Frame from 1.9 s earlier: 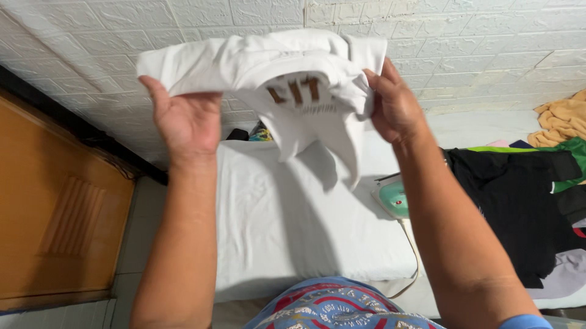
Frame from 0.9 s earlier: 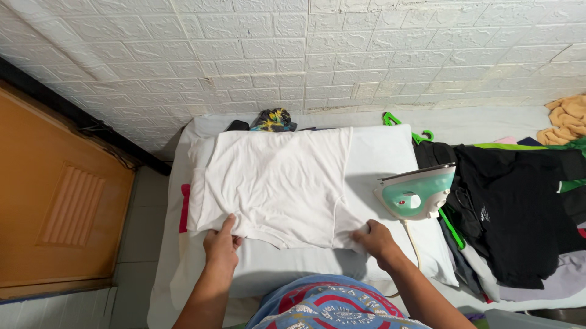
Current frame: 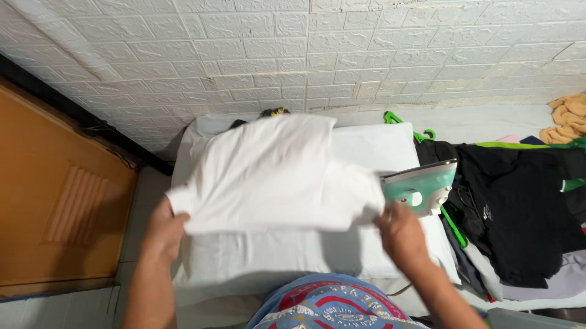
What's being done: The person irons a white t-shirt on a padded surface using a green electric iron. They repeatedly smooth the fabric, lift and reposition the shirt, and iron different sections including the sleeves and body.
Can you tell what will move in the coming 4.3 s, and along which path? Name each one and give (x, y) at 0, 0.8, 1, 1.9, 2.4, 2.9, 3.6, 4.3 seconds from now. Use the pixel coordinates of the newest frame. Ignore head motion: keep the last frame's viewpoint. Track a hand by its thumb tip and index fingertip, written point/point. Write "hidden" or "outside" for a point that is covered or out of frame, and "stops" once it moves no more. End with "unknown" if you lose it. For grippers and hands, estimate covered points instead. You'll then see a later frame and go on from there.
white t-shirt: (270, 175) (258, 184) (258, 182) (258, 184) stops
green and white electric iron: (418, 189) (418, 189) (418, 189) (418, 189) (418, 189) (418, 189) (371, 227) (328, 216)
left hand: (189, 216)/(187, 193) (330, 183)/(337, 180) (337, 183)/(341, 177) (352, 186)/(349, 182) (337, 201)/(344, 190) (339, 232)/(338, 202) (309, 220)/(303, 194) (303, 221)/(303, 199)
right hand: (380, 222)/(375, 219) (364, 228)/(377, 225) (366, 229)/(375, 227) (373, 233)/(380, 232) (362, 235)/(365, 220) (403, 234)/(420, 231) (378, 228)/(394, 228) (336, 210)/(346, 219)

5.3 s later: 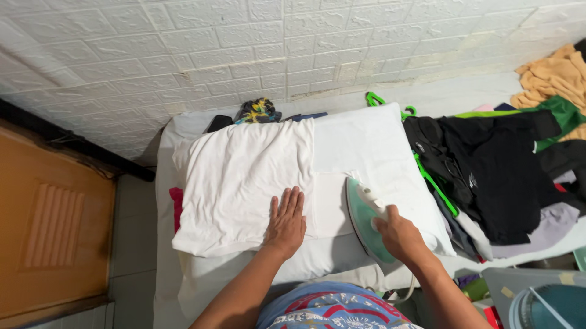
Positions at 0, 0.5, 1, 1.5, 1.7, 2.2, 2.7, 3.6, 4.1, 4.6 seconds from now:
white t-shirt: (251, 185) (251, 185) (251, 185) (256, 190) (259, 193) (256, 191) (260, 190) (261, 182) (260, 188) (256, 187)
green and white electric iron: (369, 219) (353, 191) (357, 219) (353, 205) (348, 212) (304, 235) (306, 236) (278, 230) (353, 210) (350, 196)
left hand: (304, 218)/(300, 192) (311, 244)/(310, 213) (287, 245)/(290, 256) (288, 242)/(291, 243) (283, 242)/(279, 245) (257, 259)/(251, 257) (241, 254)/(243, 255) (205, 252)/(193, 256) (219, 250)/(213, 250) (273, 239)/(267, 246)
right hand: (375, 218)/(387, 216) (356, 184)/(370, 185) (356, 220)/(373, 210) (356, 208)/(362, 190) (353, 218)/(357, 198) (312, 245)/(313, 225) (319, 247)/(321, 227) (280, 240)/(290, 221) (353, 212)/(364, 199) (353, 180)/(361, 187)

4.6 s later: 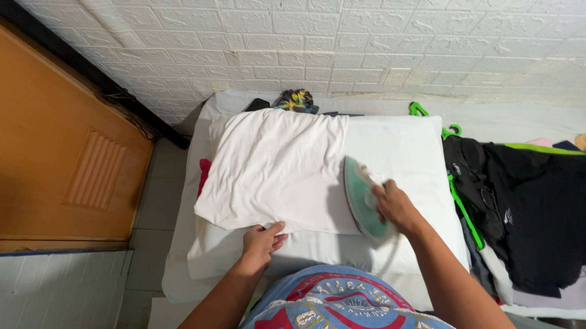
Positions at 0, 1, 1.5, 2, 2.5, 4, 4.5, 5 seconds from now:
green and white electric iron: (367, 199) (390, 213) (319, 224) (316, 227) (381, 224) (436, 169) (437, 176) (437, 175)
left hand: (282, 224)/(275, 229) (286, 231)/(279, 228) (273, 230)/(269, 225) (261, 231)/(262, 229) (274, 221)/(267, 234) (318, 213)/(311, 213) (276, 283)/(274, 279) (319, 217)/(313, 212)
right hand: (374, 184)/(380, 193) (392, 209)/(408, 199) (325, 234)/(332, 214) (318, 243)/(335, 223) (378, 222)/(400, 215) (418, 188)/(432, 177) (417, 194)/(422, 187) (412, 196)/(427, 185)

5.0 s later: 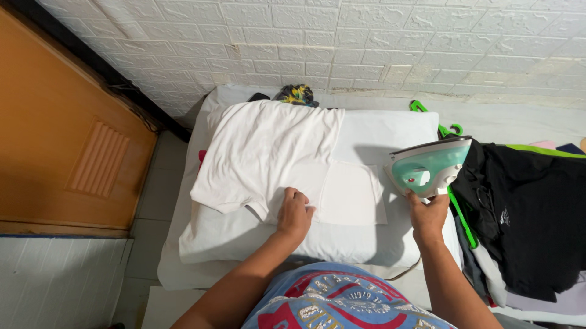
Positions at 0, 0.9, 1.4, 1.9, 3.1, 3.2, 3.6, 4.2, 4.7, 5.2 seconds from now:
white t-shirt: (273, 161) (273, 161) (273, 161) (276, 160) (272, 161) (270, 158) (287, 135) (283, 201) (285, 176) (323, 225)
left hand: (313, 209)/(307, 204) (302, 220)/(299, 211) (307, 213)/(307, 207) (282, 228)/(279, 230) (299, 194)/(318, 202) (295, 175)/(302, 175) (282, 161)/(279, 117) (303, 199)/(313, 161) (242, 175)/(263, 135) (216, 175)/(242, 137)
right hand: (406, 191)/(421, 180) (352, 225)/(356, 216) (355, 228)/(358, 219) (356, 227)/(358, 219) (332, 201)/(333, 193) (323, 201)/(324, 194) (331, 171)/(354, 139) (308, 230)/(295, 231) (363, 168)/(367, 158) (457, 213)/(432, 196)

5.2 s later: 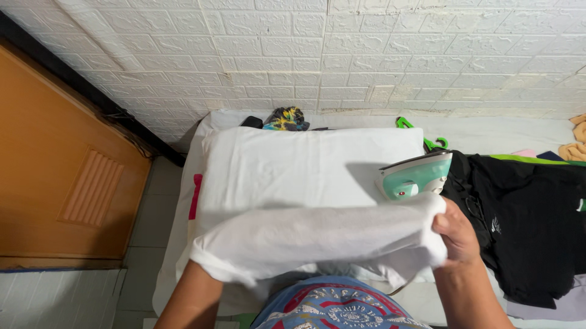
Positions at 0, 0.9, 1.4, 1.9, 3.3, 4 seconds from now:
white t-shirt: (316, 238) (304, 121) (307, 204) (300, 211) (303, 130) (307, 203)
left hand: (212, 195)/(236, 158) (176, 143)/(223, 116) (255, 256)/(263, 266) (233, 296)/(238, 274) (217, 181)/(219, 139) (233, 283)/(243, 275)
right hand: (440, 220)/(417, 205) (402, 126)/(407, 71) (389, 249)/(383, 247) (388, 259)/(386, 261) (401, 148)/(394, 131) (396, 255)/(398, 259)

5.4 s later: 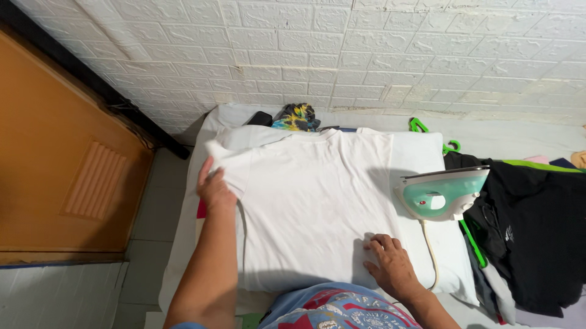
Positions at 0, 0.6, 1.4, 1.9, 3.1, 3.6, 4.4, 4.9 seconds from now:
green and white electric iron: (442, 194) (442, 194) (442, 194) (442, 194) (442, 194) (415, 216) (294, 195) (302, 218)
left hand: (225, 170)/(211, 156) (272, 163)/(260, 158) (161, 204)/(159, 204) (258, 227)/(247, 232) (288, 244)/(290, 238) (306, 198)/(305, 176) (260, 159)/(259, 153) (242, 143)/(249, 142)
right hand: (367, 265)/(366, 245) (363, 263)/(364, 243) (366, 262)/(365, 245) (392, 246)/(404, 245) (424, 222)/(438, 212) (422, 228)/(431, 236) (298, 194)/(310, 191) (307, 220)/(318, 209)

